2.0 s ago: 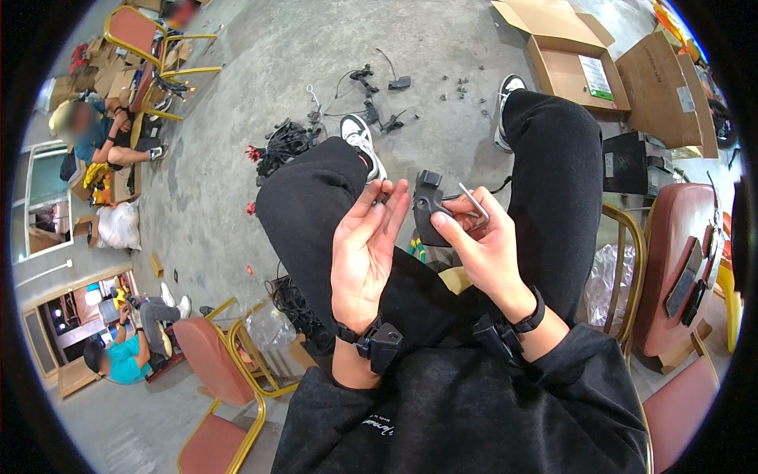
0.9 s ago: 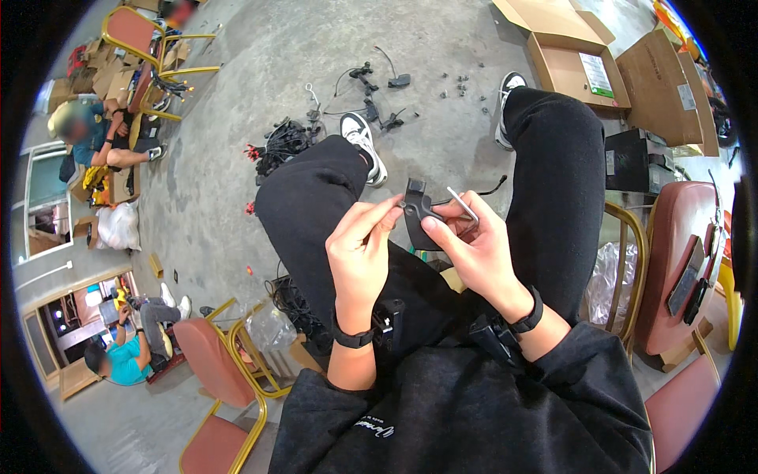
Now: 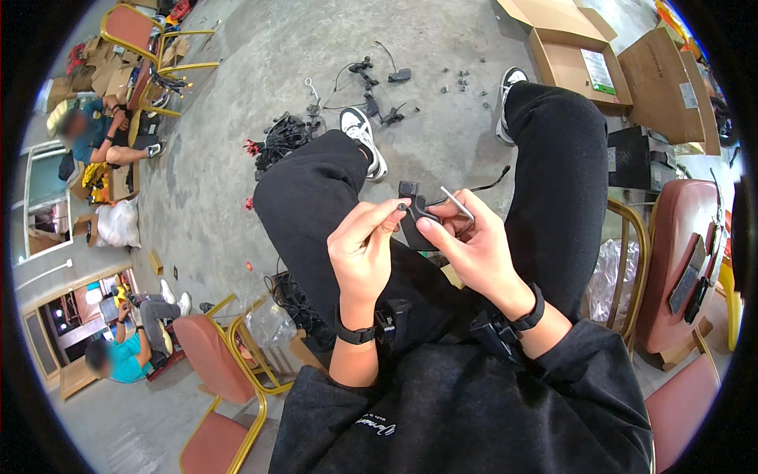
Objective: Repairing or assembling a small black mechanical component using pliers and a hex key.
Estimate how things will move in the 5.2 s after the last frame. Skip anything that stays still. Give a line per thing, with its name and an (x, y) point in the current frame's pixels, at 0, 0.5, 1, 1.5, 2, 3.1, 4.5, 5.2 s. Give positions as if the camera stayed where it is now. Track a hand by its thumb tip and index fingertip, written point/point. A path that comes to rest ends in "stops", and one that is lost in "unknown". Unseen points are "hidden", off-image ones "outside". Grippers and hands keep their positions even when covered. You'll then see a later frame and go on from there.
black lever component with cable: (417, 219) (414, 224) (413, 223) (414, 218) (437, 204) (415, 217) (429, 236) (430, 226)
silver hex key: (458, 205) (450, 207) (452, 205) (454, 202) (473, 196) (440, 199) (457, 212) (443, 198)
left hand: (399, 211)/(399, 195) (398, 220)/(398, 202) (384, 236)/(401, 208) (385, 233)/(392, 200) (372, 188)/(390, 189) (383, 200)/(398, 192) (401, 231)/(402, 217) (408, 232)/(403, 215)
right hand: (424, 225)/(434, 220) (421, 229)/(422, 216) (423, 227)/(422, 214) (425, 221)/(424, 208) (444, 217)/(444, 186) (417, 234)/(419, 202) (426, 256)/(429, 206) (435, 230)/(425, 200)

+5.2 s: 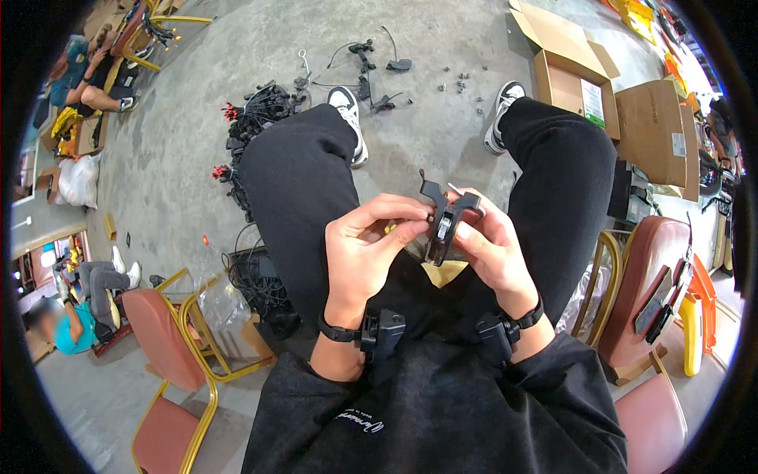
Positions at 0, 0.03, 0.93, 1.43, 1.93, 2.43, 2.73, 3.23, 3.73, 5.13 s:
black lever component with cable: (444, 222) (444, 222) (443, 224) (442, 222) (459, 205) (491, 178) (525, 161) (532, 156) (474, 192) (458, 218)
silver hex key: (463, 196) (462, 194) (456, 191) (455, 189) (476, 176) (503, 153) (496, 183) (503, 182) (489, 169) (476, 190)
small metal nut: (430, 218) (430, 217) (428, 219) (436, 210) (444, 200) (477, 170) (518, 149) (525, 145) (459, 183) hidden
green and yellow pliers: hidden hidden hidden hidden (399, 243) (399, 243) (396, 233) (396, 207) (415, 214) (415, 248)
left hand: (422, 225)/(420, 206) (423, 225)/(420, 206) (417, 220)/(418, 213) (425, 225)/(425, 201) (433, 198)/(439, 197) (451, 167)/(454, 156) (403, 216)/(386, 219) (392, 217)/(394, 219) (396, 264)/(415, 218) (398, 283)/(403, 243)
right hand: (452, 227)/(441, 194) (453, 226)/(440, 194) (454, 226)/(437, 196) (453, 227)/(439, 198) (469, 211)/(458, 186) (507, 178)/(489, 159) (541, 161)/(513, 149) (548, 162)/(524, 147) (488, 198)/(468, 171) (471, 226)/(451, 193)

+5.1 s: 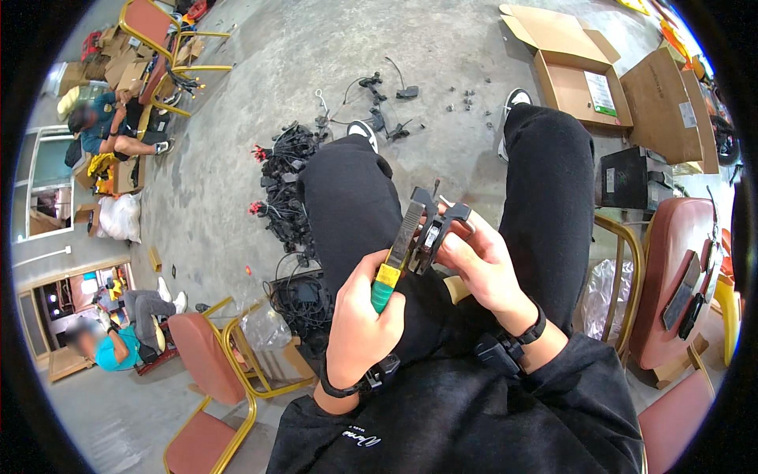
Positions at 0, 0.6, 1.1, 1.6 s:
black lever component with cable: (434, 230) (405, 217) (413, 223) (417, 224)
silver hex key: (447, 203) (432, 236) stops
green and yellow pliers: (394, 258) (366, 240) (374, 245) (379, 243)
left hand: (391, 292)/(393, 257) (385, 261)/(372, 254) stops
right hand: (443, 235)/(428, 208) (434, 245)/(424, 238) (433, 249)/(429, 238) (434, 247)/(433, 237)

